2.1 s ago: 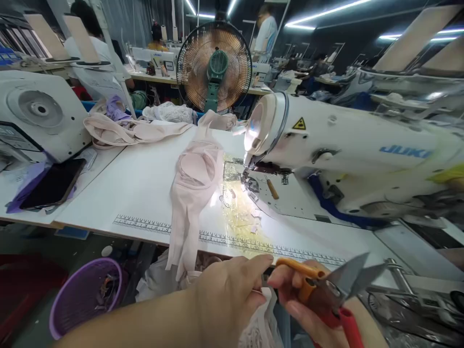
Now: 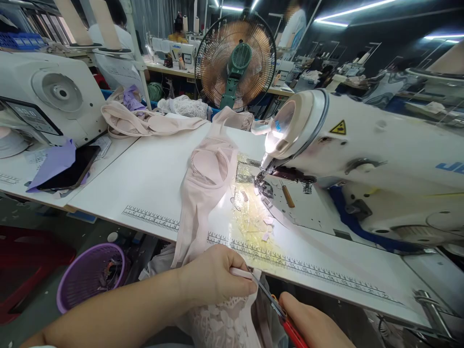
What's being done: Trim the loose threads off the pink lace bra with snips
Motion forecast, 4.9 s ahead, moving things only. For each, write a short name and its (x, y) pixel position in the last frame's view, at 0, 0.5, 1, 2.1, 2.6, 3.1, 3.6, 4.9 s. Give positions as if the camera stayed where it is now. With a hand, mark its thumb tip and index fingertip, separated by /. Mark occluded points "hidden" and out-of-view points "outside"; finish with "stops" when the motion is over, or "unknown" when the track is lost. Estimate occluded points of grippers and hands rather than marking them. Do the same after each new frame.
red and orange handled snips: hidden hidden (267, 301) (278, 286) (269, 290) (281, 296) (281, 298) (289, 320)
pink lace bra: (226, 321) (225, 321) (228, 310) (235, 307) (229, 305) (228, 309) (231, 316) (251, 329)
left hand: (254, 290)/(241, 290) (255, 287)/(239, 286) (247, 281)/(238, 283) (251, 285)/(241, 283) (254, 267)/(236, 263) (254, 268)/(239, 279) (261, 294)/(241, 287) (258, 305)/(246, 303)

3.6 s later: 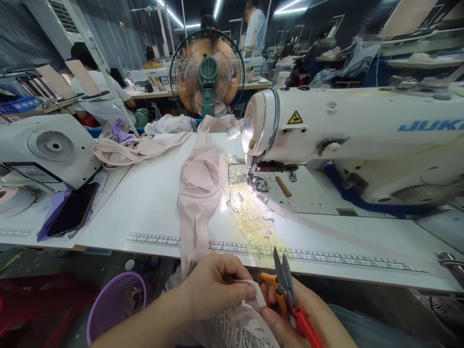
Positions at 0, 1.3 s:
red and orange handled snips: (289, 296) (306, 318)
pink lace bra: (241, 326) (261, 335)
left hand: (263, 296)/(247, 293) (265, 308)/(254, 309)
right hand: (262, 307)/(272, 308) outside/(328, 341)

